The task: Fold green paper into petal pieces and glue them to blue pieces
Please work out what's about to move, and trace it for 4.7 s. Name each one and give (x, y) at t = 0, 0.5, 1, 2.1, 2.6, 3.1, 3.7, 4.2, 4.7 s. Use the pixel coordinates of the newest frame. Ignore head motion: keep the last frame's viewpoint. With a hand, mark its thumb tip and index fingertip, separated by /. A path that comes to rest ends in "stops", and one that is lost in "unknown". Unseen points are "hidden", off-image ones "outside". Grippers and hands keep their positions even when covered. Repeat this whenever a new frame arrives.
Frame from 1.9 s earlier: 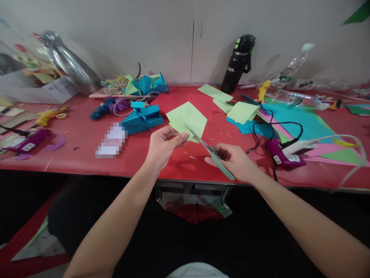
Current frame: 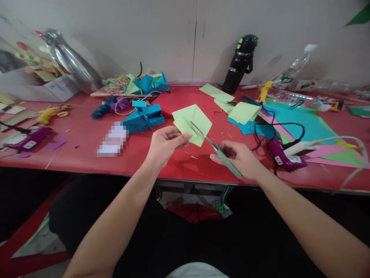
left hand: (191, 135)/(187, 133) (191, 136)/(188, 134) (185, 127)/(184, 133) (188, 130)/(186, 136) (190, 130)/(188, 136) (188, 129)/(186, 136) (185, 126)/(184, 132) stops

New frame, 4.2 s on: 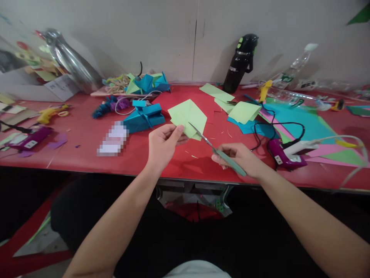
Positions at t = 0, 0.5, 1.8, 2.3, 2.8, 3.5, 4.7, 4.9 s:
folded light green paper piece: (188, 119) (189, 119) (191, 120) (192, 122) (194, 123) (196, 123) stops
left hand: (185, 126)/(184, 132) (186, 126)/(183, 133) (188, 128)/(185, 137) (190, 129)/(186, 137) (191, 130)/(188, 139) stops

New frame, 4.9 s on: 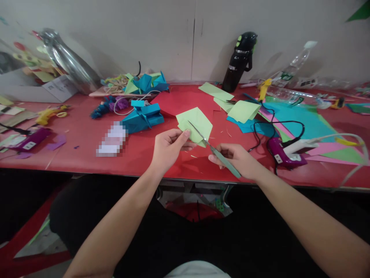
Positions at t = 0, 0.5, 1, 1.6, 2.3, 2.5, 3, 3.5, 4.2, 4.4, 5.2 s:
folded light green paper piece: (195, 125) (195, 125) (196, 125) (186, 123) (181, 120) (177, 118) (185, 119) (189, 121) stops
scissors with gray-green handles: (216, 151) (214, 152) (214, 151) (226, 141) (220, 149) (217, 152) stops
left hand: (193, 130)/(189, 139) (193, 131)/(189, 141) (193, 132)/(190, 139) (180, 131)/(182, 126) (174, 125)/(167, 115) (177, 127)/(172, 119) (182, 129)/(179, 124) (184, 131)/(182, 126) (188, 132)/(184, 128) stops
right hand: (208, 161)/(219, 162) (208, 161)/(217, 163) (207, 161)/(217, 161) (217, 146)/(223, 151) (210, 157)/(217, 155) (208, 160)/(216, 158) (209, 161)/(218, 158) (209, 162)/(217, 159) (208, 161)/(216, 161) (209, 161)/(218, 162) (208, 163)/(219, 164)

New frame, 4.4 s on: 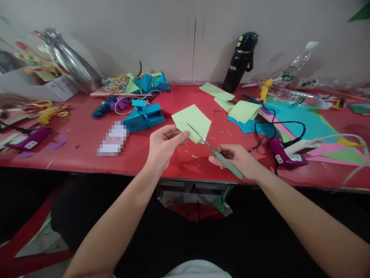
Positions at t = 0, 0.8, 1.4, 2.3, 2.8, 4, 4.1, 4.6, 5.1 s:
folded light green paper piece: (192, 123) (192, 123) (192, 122) (197, 127) (197, 126) (198, 126) (199, 126) (190, 125) (174, 113)
scissors with gray-green handles: (217, 153) (217, 154) (216, 153) (217, 153) (216, 154) (216, 153) (215, 153) (227, 139) (228, 137)
left hand: (190, 132)/(186, 128) (190, 133)/(185, 128) (191, 133)/(186, 129) (196, 138)/(191, 133) (196, 138)/(190, 135) (196, 138)/(190, 135) (196, 139)/(190, 135) (183, 133)/(182, 128) (169, 121)/(164, 112)
right hand: (210, 161)/(219, 162) (209, 163)/(220, 164) (209, 163)/(219, 165) (210, 162)/(219, 163) (211, 162)/(219, 164) (209, 163)/(218, 164) (208, 163)/(218, 164) (217, 147)/(226, 150) (229, 144)/(232, 145)

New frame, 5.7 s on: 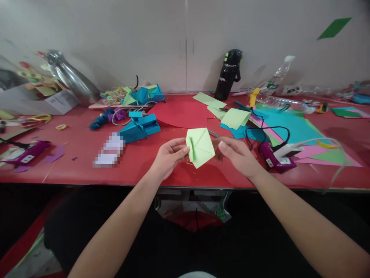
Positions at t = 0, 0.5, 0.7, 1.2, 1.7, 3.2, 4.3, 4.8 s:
left hand: (189, 148)/(188, 140) (196, 155)/(195, 143) (191, 154)/(193, 142) (195, 155)/(197, 143) (202, 162)/(205, 151) (192, 158)/(196, 151) (202, 162)/(199, 145) (188, 147)/(191, 145)
right hand: (217, 143)/(211, 147) (205, 155)/(212, 161) (206, 154)/(212, 162) (207, 151)/(204, 150) (209, 151)/(210, 137) (201, 154)/(203, 151) (209, 148)/(204, 148) (207, 145)/(212, 142)

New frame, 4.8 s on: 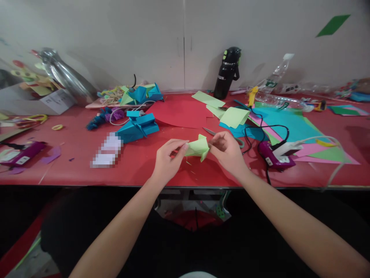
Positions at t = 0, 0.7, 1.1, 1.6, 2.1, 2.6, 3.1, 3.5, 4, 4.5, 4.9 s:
folded light green paper piece: (198, 148) (199, 149) (204, 148) (204, 150) (204, 150) (200, 150) (201, 151) (201, 151) (201, 158) (203, 155) (204, 153)
left hand: (187, 146)/(190, 144) (187, 147)/(190, 143) (190, 153)/(197, 145) (193, 155)/(199, 149) (194, 155)/(200, 150) (190, 152)/(196, 150) (197, 157)/(197, 156) (195, 155)/(198, 152) (199, 155)/(198, 152) (198, 158)/(202, 157) (196, 156)/(201, 157)
right hand: (207, 145)/(211, 141) (200, 162)/(194, 150) (199, 157)/(195, 154) (199, 159)/(201, 150) (203, 159)/(205, 150) (206, 163)/(204, 149) (206, 158)/(202, 151) (207, 153)/(206, 151) (207, 154)/(203, 151) (207, 155)/(204, 154) (206, 157)/(204, 156)

